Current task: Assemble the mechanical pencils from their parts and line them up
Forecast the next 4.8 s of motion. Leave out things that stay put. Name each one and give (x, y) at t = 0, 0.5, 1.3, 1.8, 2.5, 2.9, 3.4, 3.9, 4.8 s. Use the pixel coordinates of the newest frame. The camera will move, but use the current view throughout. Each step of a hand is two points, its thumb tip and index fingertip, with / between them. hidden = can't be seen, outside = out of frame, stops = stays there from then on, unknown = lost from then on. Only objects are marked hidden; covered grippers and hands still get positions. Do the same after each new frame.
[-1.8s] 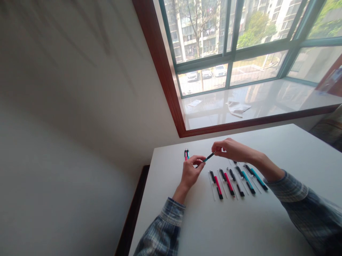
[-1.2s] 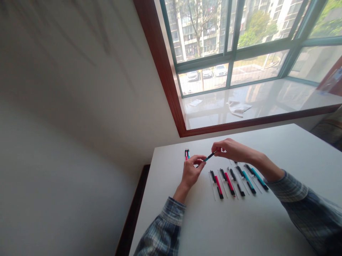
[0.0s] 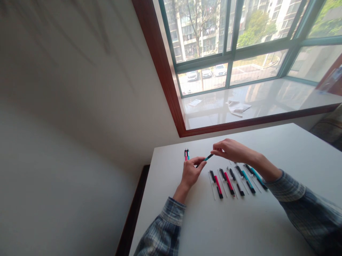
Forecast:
teal mechanical pencil: (205, 161) (205, 161) (205, 161) (204, 157) (206, 152) (202, 148) (195, 152) (195, 157) (194, 159)
left hand: (208, 161)/(207, 159) (208, 162)/(208, 160) (207, 161)/(208, 160) (206, 160)/(206, 155) (194, 164)/(196, 153) (187, 154)/(190, 151) (183, 149)/(183, 148) (183, 148)/(184, 147) (168, 150)/(176, 150)
right hand: (212, 153)/(217, 156) (212, 154)/(214, 155) (212, 155)/(213, 155) (212, 150)/(214, 152) (216, 143)/(216, 145) (214, 146)/(215, 146) (207, 157)/(203, 152) (204, 171)/(197, 170) (195, 172)/(193, 174)

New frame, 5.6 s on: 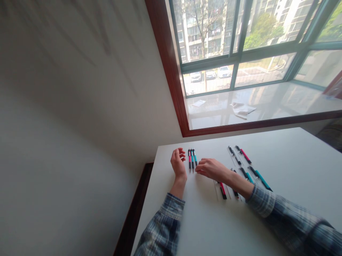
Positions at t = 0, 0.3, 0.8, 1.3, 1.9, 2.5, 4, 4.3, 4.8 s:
black pencil grip section: (231, 150) (231, 150) (231, 150) (231, 150) (231, 150) (231, 150) (233, 147) (230, 147) (217, 158)
left hand: (178, 149)/(183, 150) (179, 150)/(183, 151) (181, 151)/(183, 151) (182, 152)/(183, 151) (182, 152)/(183, 151) (184, 152)/(186, 151) (191, 152)/(193, 152) (201, 154)/(202, 154) (217, 163)/(214, 160)
right hand: (198, 171)/(197, 175) (197, 172)/(198, 175) (196, 172)/(198, 175) (196, 171)/(197, 175) (197, 171)/(196, 174) (234, 148)/(229, 146) (234, 152)/(227, 140) (229, 154)/(224, 140) (221, 162)/(216, 149)

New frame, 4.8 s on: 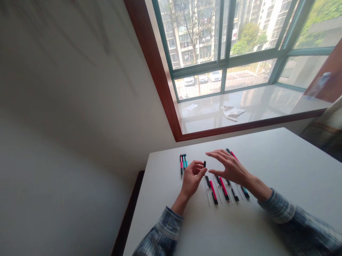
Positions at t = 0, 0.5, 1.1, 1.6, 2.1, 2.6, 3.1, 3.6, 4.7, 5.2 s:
black pencil grip section: (205, 165) (202, 165) (202, 166) (202, 166) (202, 166) (207, 166) (209, 167) stops
small metal pencil tip: hidden (220, 150) (220, 150) (220, 150) (219, 152) (216, 165) (215, 166) (215, 167) (215, 167) hidden
right hand: (212, 168)/(206, 154) (225, 157)/(223, 156) (227, 154)/(224, 149) (221, 149)/(220, 150) (222, 153)/(220, 151) (217, 166)/(215, 164) (217, 167)/(214, 165) (216, 167)/(215, 168) (216, 169)/(217, 171) (214, 174)/(216, 176)

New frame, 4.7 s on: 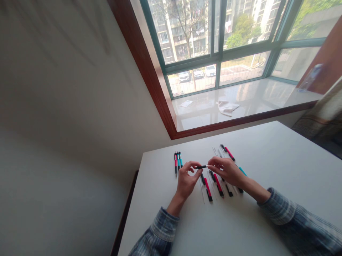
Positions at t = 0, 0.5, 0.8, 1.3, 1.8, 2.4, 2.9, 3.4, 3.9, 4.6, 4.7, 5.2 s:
black pencil grip section: (201, 167) (203, 167) (200, 165) (197, 164) (198, 164) (198, 164) (197, 162) (198, 162) (197, 160) (195, 162) (194, 163) (193, 165)
gray pencil barrel with black cap: (220, 154) (220, 154) (220, 154) (220, 154) (220, 154) (221, 159) (201, 174) (200, 172) (200, 171) (203, 172) (202, 172) (196, 184)
right hand: (208, 168)/(210, 169) (206, 174)/(208, 175) (209, 173)/(207, 169) (225, 164)/(216, 145) (223, 164)/(215, 146) (223, 162)/(216, 145) (208, 176)/(199, 156) (206, 177)/(197, 159) (206, 177)/(197, 160) (205, 178)/(195, 162) (205, 178)/(196, 162) (221, 154)/(218, 152)

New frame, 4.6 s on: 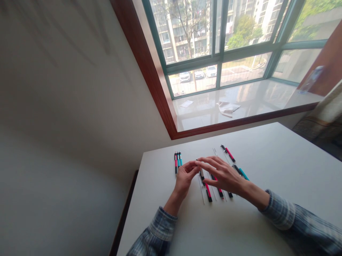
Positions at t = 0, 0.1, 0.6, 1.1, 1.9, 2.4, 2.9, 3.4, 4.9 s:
black pencil grip section: (195, 163) (194, 163) (192, 165) (196, 167) (200, 168) (201, 168) (201, 168) (198, 168) (198, 169)
gray pencil barrel with black cap: (201, 174) (201, 174) (196, 178) (197, 178) hidden hidden hidden hidden hidden
right hand: (204, 178)/(195, 163) (204, 179)/(195, 163) (221, 155)/(218, 153) (217, 156)/(217, 157) (210, 166)/(205, 162) (208, 169)/(204, 163) (207, 171)/(205, 168) (217, 159)/(220, 160) (212, 164)/(211, 162)

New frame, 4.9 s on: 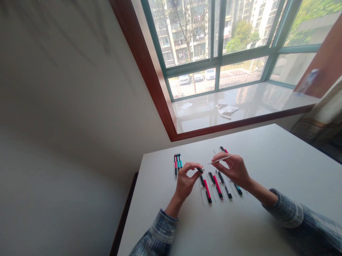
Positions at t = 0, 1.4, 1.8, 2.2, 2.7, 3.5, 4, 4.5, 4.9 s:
black pencil grip section: (200, 170) (197, 166) (201, 168) (202, 170) (203, 171) (218, 150) (206, 167) (204, 166) (198, 165)
small metal pencil tip: hidden hidden hidden hidden hidden (213, 151) (203, 171) hidden hidden
thin white lead tube: (219, 160) (199, 160) (208, 166) (209, 166) (211, 166) (203, 161) (202, 160) (202, 160) (196, 160)
left hand: (203, 170)/(203, 169) (201, 167)/(200, 165) (204, 171)/(205, 167) (205, 172)/(206, 168) (206, 173)/(207, 169) (201, 170)/(199, 166) (203, 168)/(200, 163) (206, 171)/(203, 167) (200, 169)/(197, 166)
right hand: (214, 164)/(213, 162) (209, 170)/(206, 163) (211, 167)/(208, 162) (210, 165)/(211, 165) (208, 173)/(207, 166) (220, 151)/(220, 149) (209, 168)/(208, 163) (207, 169)/(206, 165) (218, 149)/(218, 151)

